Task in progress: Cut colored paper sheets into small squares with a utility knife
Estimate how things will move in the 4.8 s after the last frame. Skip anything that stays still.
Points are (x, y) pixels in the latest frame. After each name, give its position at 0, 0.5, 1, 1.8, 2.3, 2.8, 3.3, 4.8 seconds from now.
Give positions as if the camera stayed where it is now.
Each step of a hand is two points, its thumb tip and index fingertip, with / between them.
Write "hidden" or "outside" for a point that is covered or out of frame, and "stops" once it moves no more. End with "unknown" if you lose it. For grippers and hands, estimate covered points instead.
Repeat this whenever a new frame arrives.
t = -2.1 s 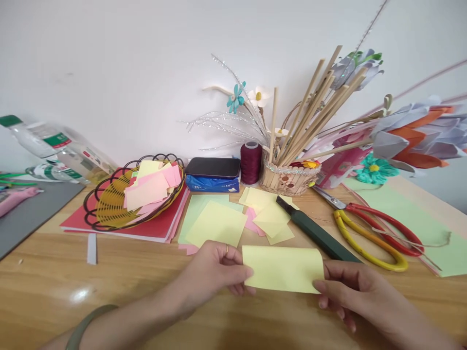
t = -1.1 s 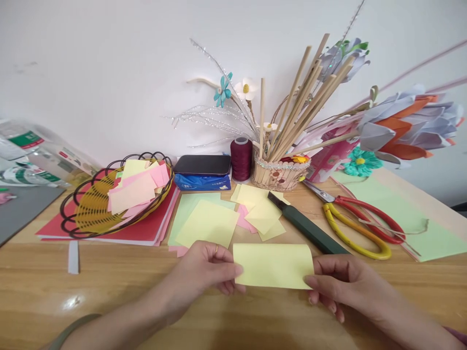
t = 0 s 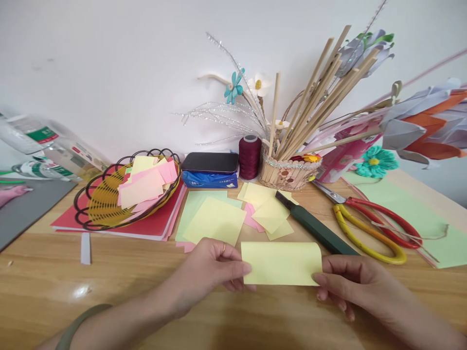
yellow paper sheet: (282, 263) (277, 260) (308, 279) (283, 270) (272, 269) (269, 267) (272, 266) (273, 265)
left hand: (259, 270)/(247, 279) (245, 260)/(231, 271) (271, 271)/(264, 271) (262, 276)/(265, 291) (260, 268)/(268, 258) (257, 283)/(270, 262) (255, 285)/(266, 264) (259, 301)/(268, 265)
right hand: (303, 277)/(322, 298) (305, 277)/(311, 281) (276, 268)/(275, 276) (308, 283)/(300, 289) (300, 275)/(290, 283) (298, 287)/(288, 280) (308, 279)/(288, 259) unknown

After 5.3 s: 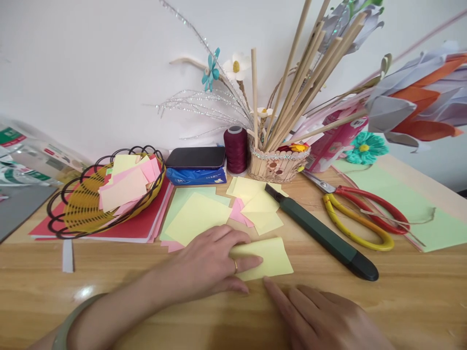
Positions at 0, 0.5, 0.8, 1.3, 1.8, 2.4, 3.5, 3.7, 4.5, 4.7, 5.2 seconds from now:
left hand: (249, 291)/(258, 260) (250, 290)/(260, 261) (250, 291)/(261, 263) (250, 291)/(261, 264) (251, 290)/(262, 265) (252, 280)/(257, 270) (241, 278)/(251, 288) (239, 280)/(252, 289) (240, 277)/(250, 284) (243, 271)/(250, 275) (252, 280)/(259, 270)

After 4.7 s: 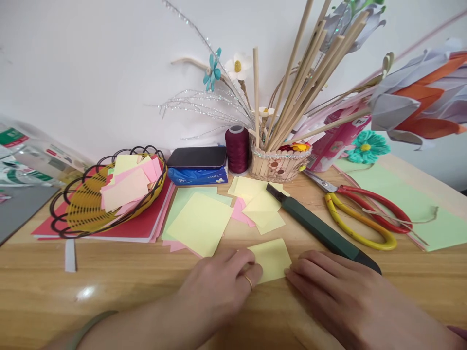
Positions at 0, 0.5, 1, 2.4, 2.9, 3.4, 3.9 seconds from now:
yellow paper sheet: (264, 262) (258, 263) (254, 264) (256, 264) (274, 283) (256, 268) (258, 277)
left hand: (245, 271)/(253, 275) (254, 280)/(261, 270) (254, 283)/(261, 270) (227, 341)/(245, 274) (243, 304)/(245, 268) (299, 332)/(293, 278) (256, 278)/(258, 245)
right hand: (309, 288)/(287, 288) (302, 296)/(271, 273) (279, 303)/(263, 254) (281, 311)/(264, 257) outside/(294, 281) unknown

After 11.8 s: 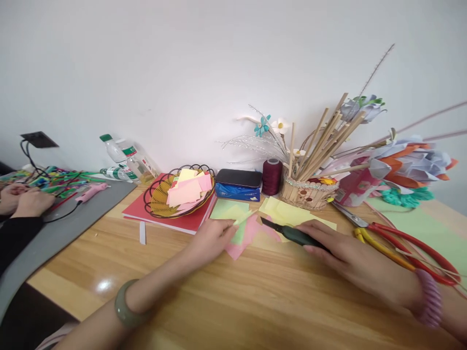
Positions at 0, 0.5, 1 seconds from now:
yellow paper sheet: (243, 220) (272, 248) (280, 294)
dark green utility knife: (303, 239) (343, 261) (374, 273)
left hand: (236, 225)/(232, 240) (265, 270)/(272, 259) (269, 306)/(269, 321)
right hand: (306, 249)/(291, 232) (343, 287)/(323, 248) (314, 318)/(305, 319)

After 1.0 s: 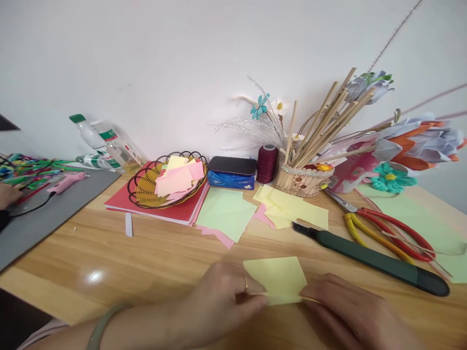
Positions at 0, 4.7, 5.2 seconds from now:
left hand: (265, 293)/(265, 306) (246, 266)/(245, 265) (242, 263)/(243, 267)

